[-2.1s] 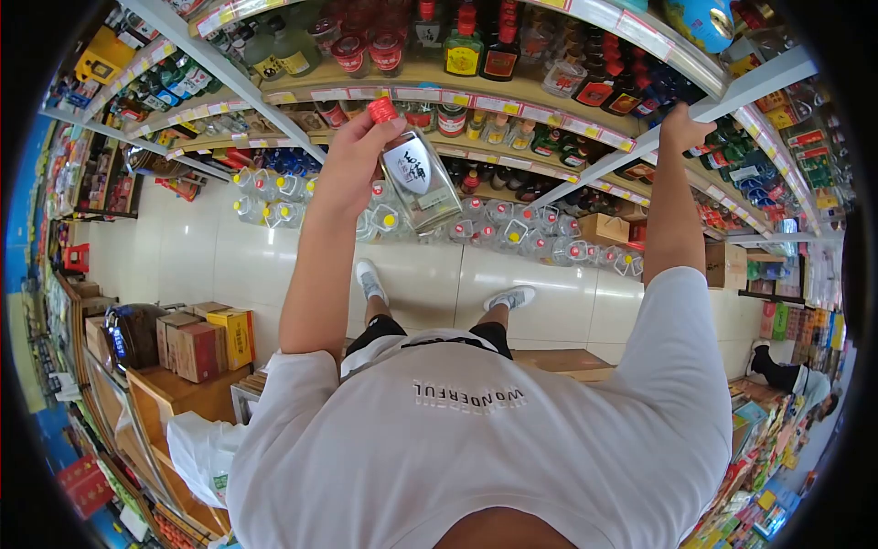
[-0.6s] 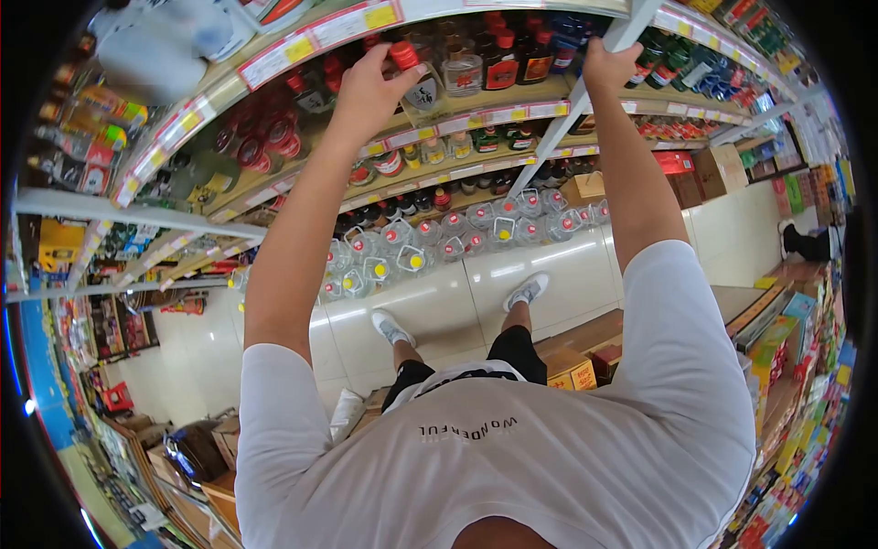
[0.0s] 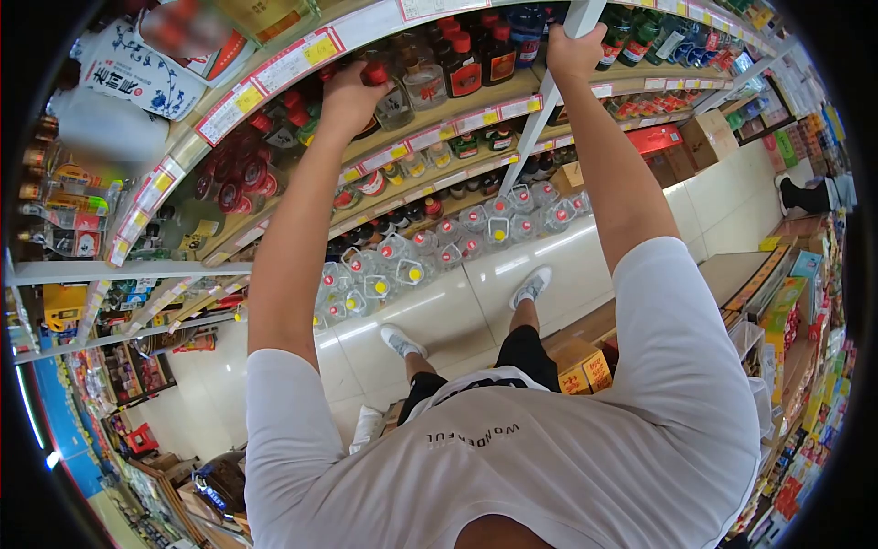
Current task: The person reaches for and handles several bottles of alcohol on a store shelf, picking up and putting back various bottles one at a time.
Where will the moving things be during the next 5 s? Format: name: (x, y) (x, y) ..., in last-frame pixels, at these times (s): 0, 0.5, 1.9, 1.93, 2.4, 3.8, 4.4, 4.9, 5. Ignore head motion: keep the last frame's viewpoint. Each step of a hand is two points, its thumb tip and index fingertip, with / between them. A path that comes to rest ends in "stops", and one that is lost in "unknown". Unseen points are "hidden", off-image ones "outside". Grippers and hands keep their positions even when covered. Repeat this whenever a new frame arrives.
clear bottle with gold cap and red character: (425, 86) (425, 86) (431, 87) (431, 87) (433, 87) (410, 201) (294, 288) (295, 339) (295, 343)
left hand: (390, 84)/(372, 68) (391, 81)/(372, 66) (413, 74)/(422, 58) (412, 74)/(423, 58) (419, 87)/(421, 67) (391, 227)/(366, 191) (254, 321)/(226, 297) (253, 374)/(241, 357) (255, 378)/(243, 358)

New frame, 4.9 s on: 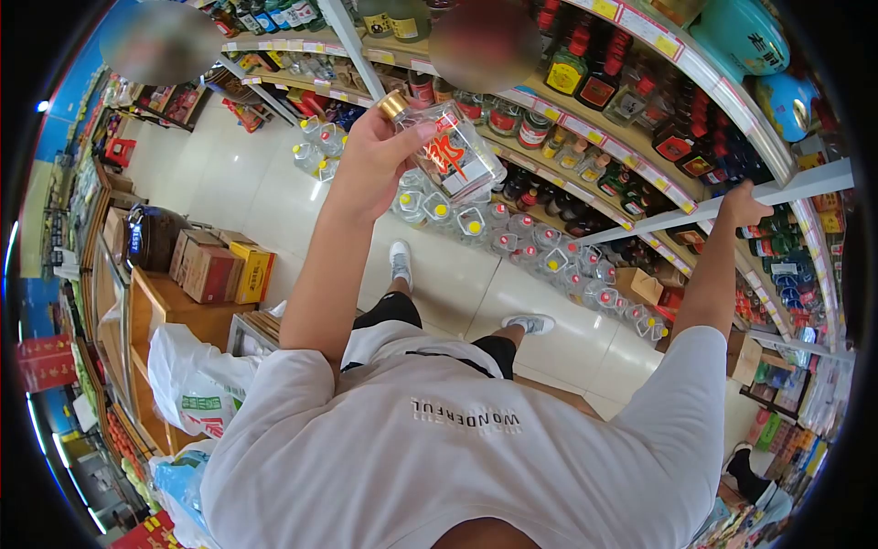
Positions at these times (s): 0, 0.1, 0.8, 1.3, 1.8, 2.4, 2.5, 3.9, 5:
clear bottle with gold cap and red character: (449, 152) (442, 156) (437, 165) (455, 173) (522, 75) (534, 56) (537, 55) (533, 56) hidden
left hand: (430, 125)/(422, 107) (424, 130)/(421, 110) (421, 135)/(425, 119) (445, 142)/(448, 128) (523, 72)/(523, 50) (534, 53)/(537, 37) (537, 52)/(539, 36) (531, 53)/(535, 35) (581, 68)/(574, 42)

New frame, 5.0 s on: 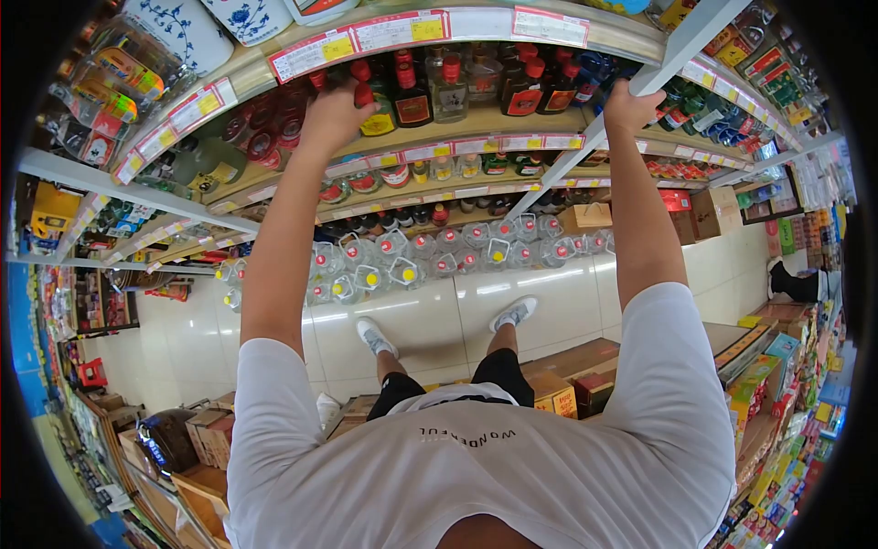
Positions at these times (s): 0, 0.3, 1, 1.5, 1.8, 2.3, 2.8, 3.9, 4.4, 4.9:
green bottle with red cap and yellow label: (375, 117) (376, 117) (407, 175) (465, 169) (475, 165) (489, 169) (482, 185) (468, 311) (481, 314) (522, 294)
left hand: (376, 107)/(355, 84) (376, 111)/(358, 87) (401, 141)/(382, 138) (480, 134)/(455, 120) (484, 120)/(460, 113) (475, 112)/(471, 111) (453, 126)/(457, 127) (441, 243)/(482, 245) (463, 247)/(500, 263) (529, 222)/(566, 242)
right hand: (621, 78)/(648, 86) (622, 77)/(646, 87) (623, 82)/(642, 85) (630, 73)/(647, 78) (630, 61)/(643, 60) (633, 56)/(644, 59) (634, 55)/(645, 57) (638, 63)/(644, 64) (636, 65)/(645, 63) (631, 63)/(641, 67)

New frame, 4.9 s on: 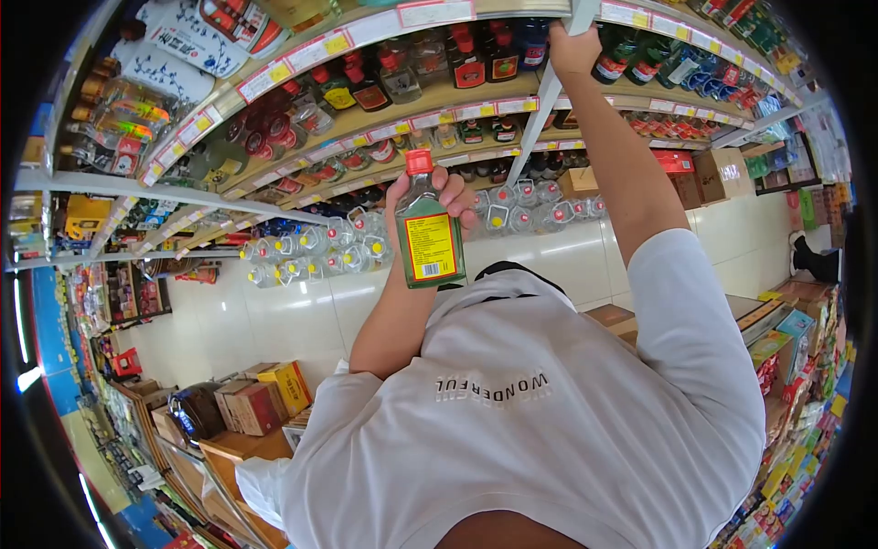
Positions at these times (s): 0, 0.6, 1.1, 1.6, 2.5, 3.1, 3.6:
green bottle with red cap and yellow label: (429, 237) (468, 206) (476, 211) (487, 218) (489, 226) (483, 227) (448, 112)
left hand: (402, 176)/(433, 188) (444, 149)/(480, 154) (445, 150)/(486, 160) (463, 160)/(494, 172) (467, 166)/(494, 181) (470, 160)/(494, 171) (445, 76)/(432, 77)

